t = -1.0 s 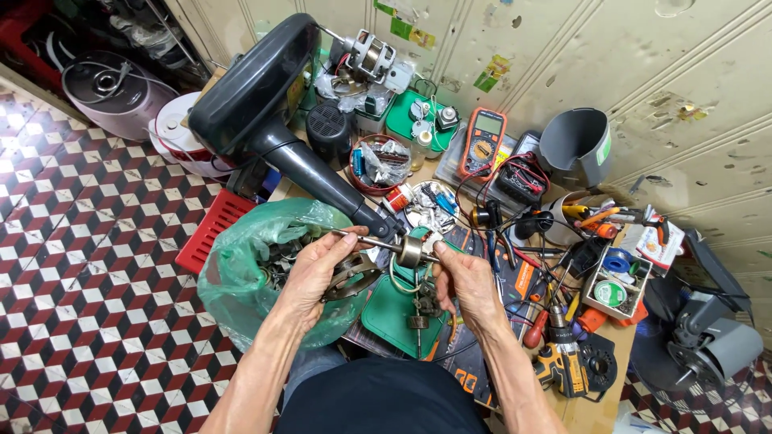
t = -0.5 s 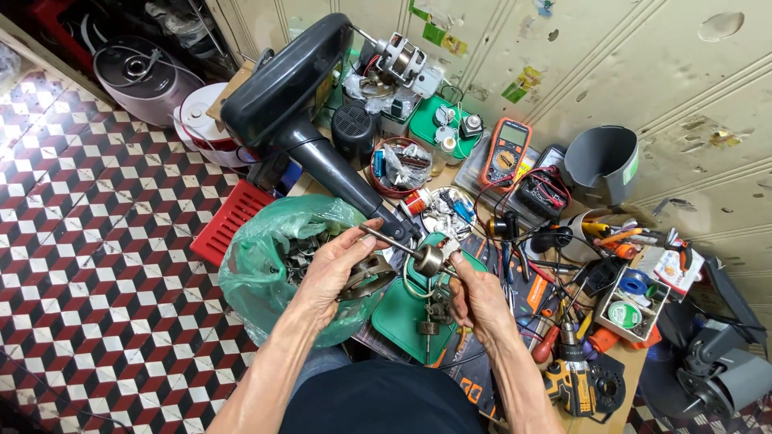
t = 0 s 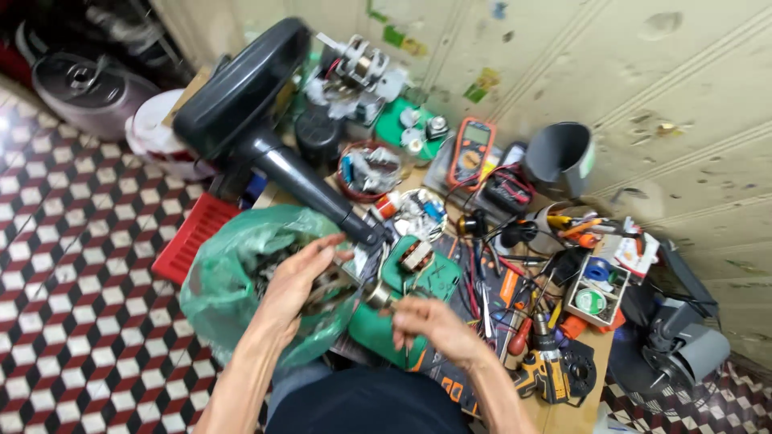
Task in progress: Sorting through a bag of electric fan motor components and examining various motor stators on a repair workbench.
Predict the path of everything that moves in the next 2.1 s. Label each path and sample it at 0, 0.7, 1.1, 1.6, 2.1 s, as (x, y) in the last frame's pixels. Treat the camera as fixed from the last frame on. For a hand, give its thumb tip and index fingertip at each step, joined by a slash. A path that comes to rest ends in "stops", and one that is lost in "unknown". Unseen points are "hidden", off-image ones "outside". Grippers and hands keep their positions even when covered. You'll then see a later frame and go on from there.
metal motor rotor with shaft: (379, 295) (381, 290) (309, 277) (317, 226) (306, 288)
round metal motor end housing: (327, 291) (224, 289) hidden hidden hidden
left hand: (330, 247)/(346, 235) (183, 251)/(221, 256) (254, 299)/(263, 276) (247, 281)/(245, 230) (255, 244)/(253, 221)
right hand: (394, 315)/(387, 321) (394, 320)/(388, 332) (319, 289)/(316, 301) (332, 228)/(327, 240) (318, 294)/(314, 308)

